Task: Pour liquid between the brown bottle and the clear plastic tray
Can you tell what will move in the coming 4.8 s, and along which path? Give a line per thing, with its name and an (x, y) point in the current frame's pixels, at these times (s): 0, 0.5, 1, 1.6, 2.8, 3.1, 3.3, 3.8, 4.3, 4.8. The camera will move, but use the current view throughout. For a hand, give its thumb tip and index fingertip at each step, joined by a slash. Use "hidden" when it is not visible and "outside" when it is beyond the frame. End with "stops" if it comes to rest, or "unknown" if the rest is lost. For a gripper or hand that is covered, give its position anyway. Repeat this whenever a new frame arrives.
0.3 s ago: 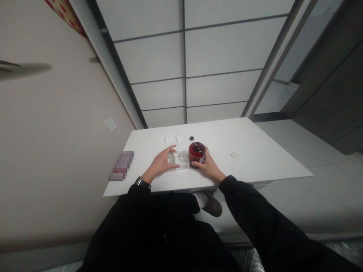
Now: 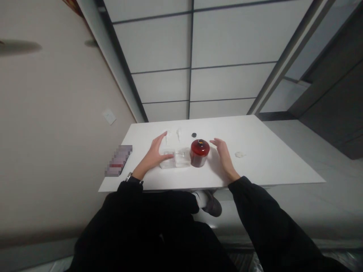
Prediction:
black bottle cap: (194, 134) (194, 134) (199, 127) (200, 138) (202, 139) (200, 138) (200, 138) (201, 139) stops
left hand: (175, 155)/(168, 134) (160, 140)/(154, 149) (160, 139)/(153, 148) (161, 140)/(154, 148) stops
right hand: (218, 144)/(213, 138) (192, 137)/(191, 135) (205, 135)/(203, 129) (202, 147)/(209, 142) (204, 150)/(209, 142) (204, 148)/(197, 141) (205, 146)/(196, 143) (203, 148)/(198, 140) (211, 147)/(196, 143) (207, 137)/(197, 147)

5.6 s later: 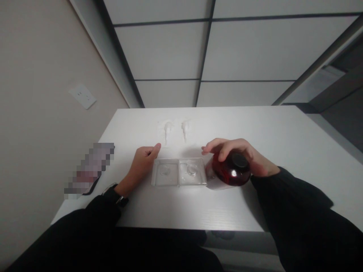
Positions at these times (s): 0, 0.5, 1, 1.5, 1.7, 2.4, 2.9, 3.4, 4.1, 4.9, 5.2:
white pump top: (167, 129) (167, 129) (159, 115) (148, 156) (148, 159) (163, 167) stops
left hand: (160, 145)/(148, 157) (165, 128)/(164, 123) (168, 117)/(163, 111) (152, 163)/(142, 148) (152, 163)/(142, 151) (166, 173)/(164, 164) (171, 181)/(167, 165) (170, 180)/(169, 165) (171, 180)/(167, 163) (171, 180)/(168, 163) (173, 177)/(161, 167)
right hand: (272, 176)/(220, 162) (247, 115)/(228, 142) (247, 112)/(229, 135) (240, 115)/(227, 133) (238, 116)/(226, 133) (232, 118)/(222, 133) (231, 119)/(221, 134) stops

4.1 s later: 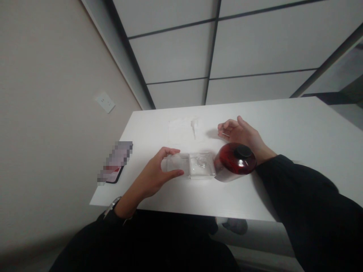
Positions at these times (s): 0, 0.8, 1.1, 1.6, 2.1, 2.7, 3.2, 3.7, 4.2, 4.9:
left hand: (182, 170)/(179, 156) (182, 170)/(179, 156) (184, 167)/(174, 159) (180, 168)/(177, 160) (183, 167)/(174, 161) (182, 168)/(178, 158) (186, 165)/(172, 160) (182, 160)/(170, 158) (181, 161)/(173, 157) (182, 169)/(177, 152)

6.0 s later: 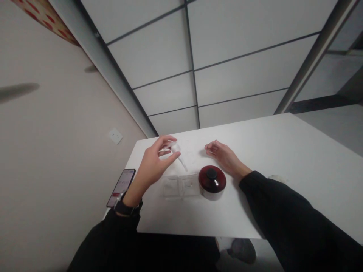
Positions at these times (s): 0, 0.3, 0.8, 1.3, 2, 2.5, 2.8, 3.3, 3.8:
white pump top: (177, 150) (175, 171) (187, 182) stops
left hand: (179, 151)/(176, 142) (176, 174)/(174, 164) (190, 188)/(190, 178) (190, 188)/(191, 166) (187, 187)/(188, 161) (182, 189)/(188, 164) (182, 189)/(189, 167) (188, 188)/(189, 167) (193, 186)/(186, 170)

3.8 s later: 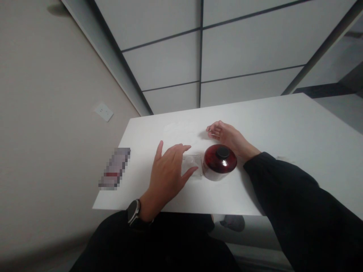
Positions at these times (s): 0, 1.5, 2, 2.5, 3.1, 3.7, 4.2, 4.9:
left hand: (195, 166)/(189, 148) (192, 167)/(189, 156) (192, 165)/(188, 157) (191, 167)/(188, 157) (185, 178)/(188, 156) (195, 176)/(189, 156) (192, 168)/(187, 159) (193, 166)/(187, 159)

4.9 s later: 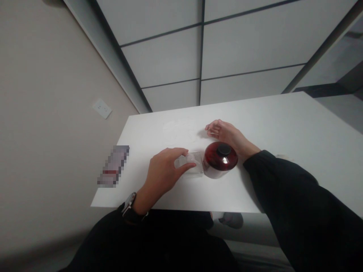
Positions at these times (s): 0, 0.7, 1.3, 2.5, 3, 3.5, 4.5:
left hand: (194, 164)/(188, 156) (193, 163)/(187, 157) (193, 167)/(187, 157) (181, 177)/(187, 151) (184, 178)/(187, 151) (182, 177)/(187, 151) (175, 178)/(171, 155)
right hand: (216, 120)/(212, 129) (215, 124)/(211, 131) (217, 131)/(211, 138) (218, 122)/(205, 134) (215, 125)/(218, 135) (217, 125)/(237, 129) (219, 120)/(228, 131)

